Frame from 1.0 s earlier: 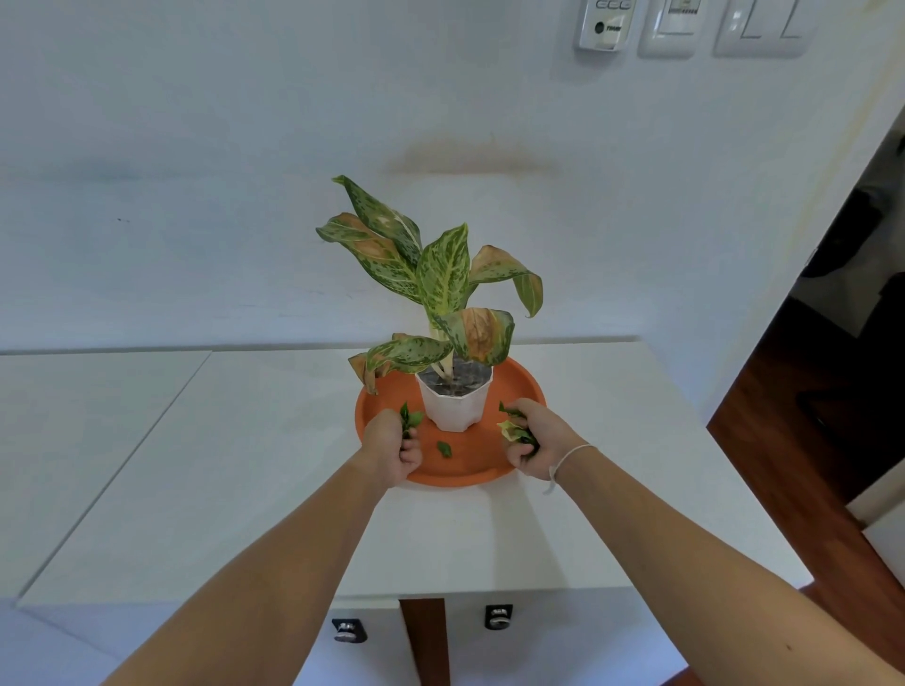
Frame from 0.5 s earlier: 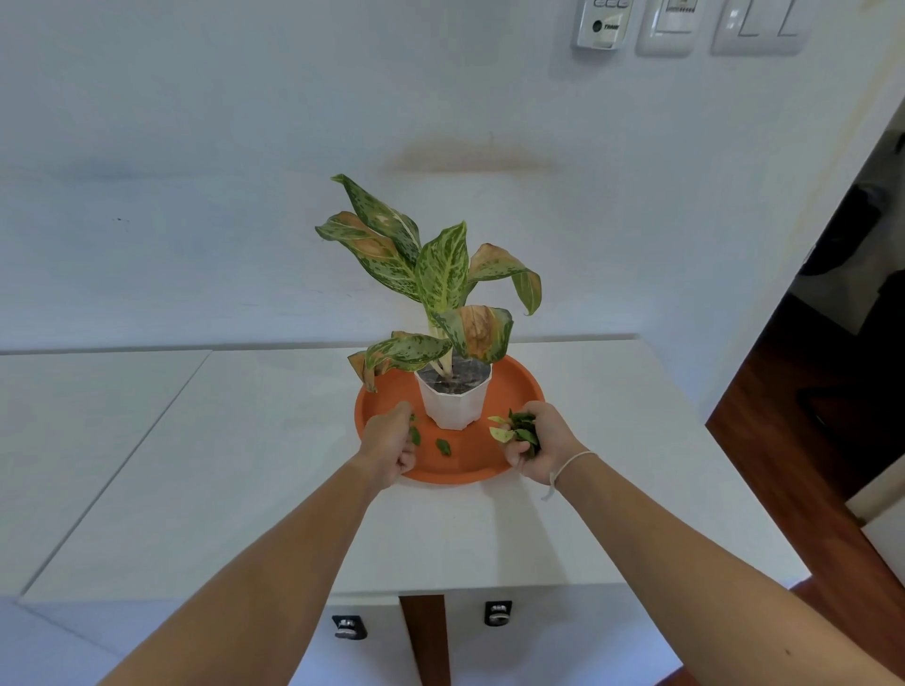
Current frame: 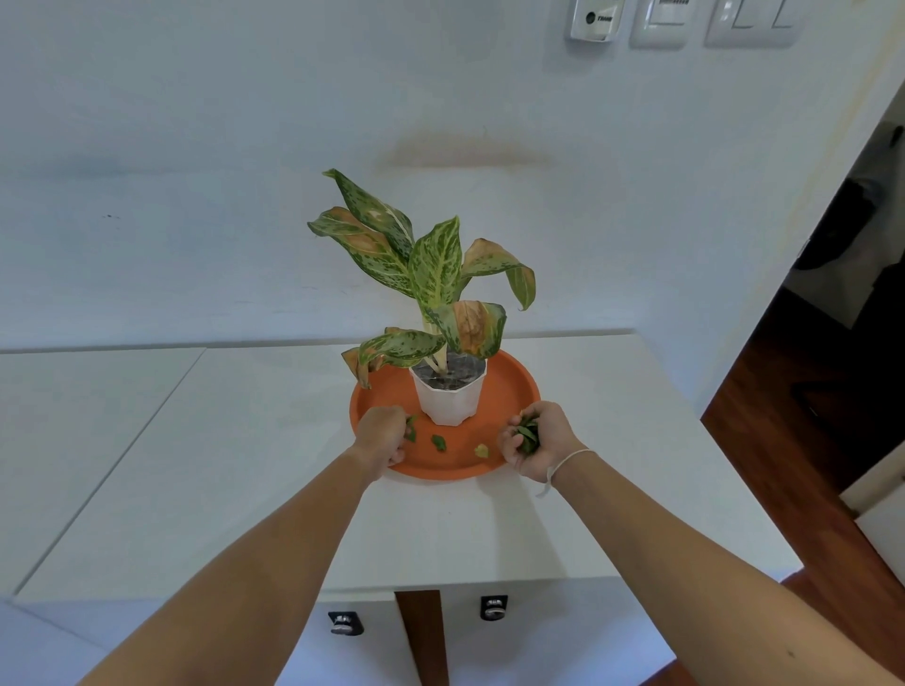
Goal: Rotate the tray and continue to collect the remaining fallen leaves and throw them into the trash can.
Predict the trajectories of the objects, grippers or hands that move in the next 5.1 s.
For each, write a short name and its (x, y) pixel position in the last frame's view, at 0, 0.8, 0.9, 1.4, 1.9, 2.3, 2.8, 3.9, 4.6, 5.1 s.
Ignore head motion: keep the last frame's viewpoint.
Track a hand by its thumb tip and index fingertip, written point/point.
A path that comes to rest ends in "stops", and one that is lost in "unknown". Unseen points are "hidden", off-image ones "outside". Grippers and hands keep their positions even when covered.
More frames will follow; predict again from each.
bunch of green leaf scraps: (527, 434) (509, 445) hidden hidden hidden hidden hidden (626, 545) outside outside
small bunch of green leaves: (409, 420) hidden hidden hidden hidden hidden hidden (529, 497) hidden hidden
left hand: (395, 423)/(403, 424) (405, 413)/(390, 419) (401, 411)/(397, 417) (412, 428)/(405, 433) (399, 412)/(399, 420) (370, 412)/(370, 424) (375, 411)/(371, 436) (537, 462)/(536, 490) (855, 569)/(842, 612) outside
right hand: (516, 420)/(518, 425) (480, 409)/(477, 429) (471, 412)/(483, 440) (472, 448)/(481, 445) (449, 441)/(454, 442) (441, 445)/(431, 426) (444, 431)/(453, 440) (603, 518)/(597, 512) outside outside

